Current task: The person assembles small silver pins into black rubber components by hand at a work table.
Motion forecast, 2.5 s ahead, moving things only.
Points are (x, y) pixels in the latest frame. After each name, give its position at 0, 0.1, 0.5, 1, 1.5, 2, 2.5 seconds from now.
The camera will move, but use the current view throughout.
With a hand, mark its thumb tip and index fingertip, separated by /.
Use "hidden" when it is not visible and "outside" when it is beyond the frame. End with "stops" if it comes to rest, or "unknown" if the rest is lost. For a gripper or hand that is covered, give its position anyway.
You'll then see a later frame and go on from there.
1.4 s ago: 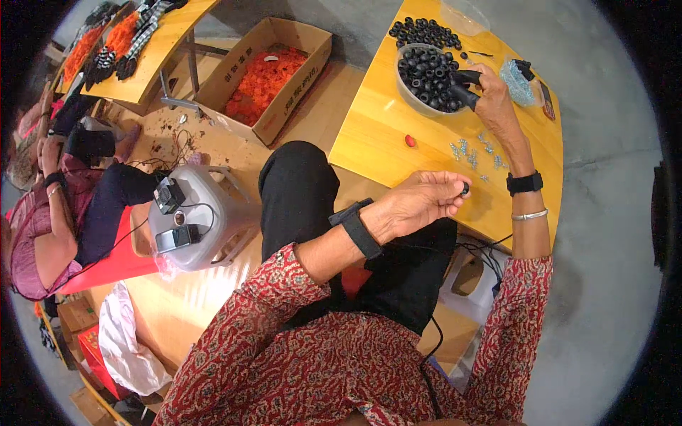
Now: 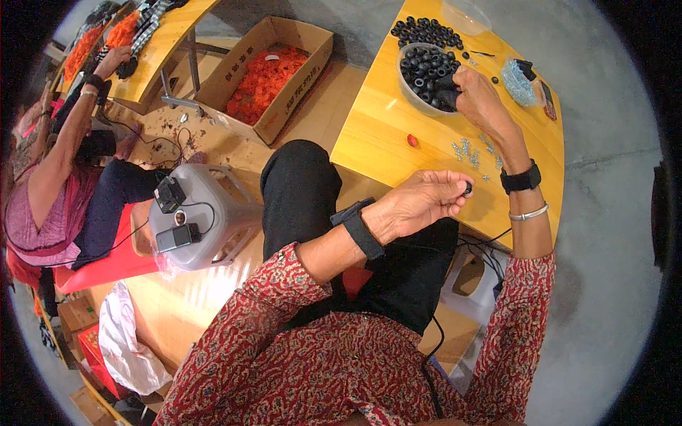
small black rubber ring: (468, 189) (467, 188) (465, 179) (453, 161) (444, 146) (447, 158) (451, 167)
small black rubber ring: hidden hidden hidden (456, 103) (455, 109) (456, 151) (456, 157)
left hand: (459, 182)/(470, 183) (459, 182)/(469, 183) (456, 172)/(467, 172) (449, 157)/(457, 151) (440, 140)/(450, 136) (445, 145)/(452, 151) (448, 154)/(456, 162)
right hand: (461, 90)/(458, 86) (459, 90)/(458, 86) (458, 87)/(461, 82) (467, 102)/(470, 92) (471, 122)/(476, 111) (468, 162)/(471, 147) (465, 169)/(471, 153)

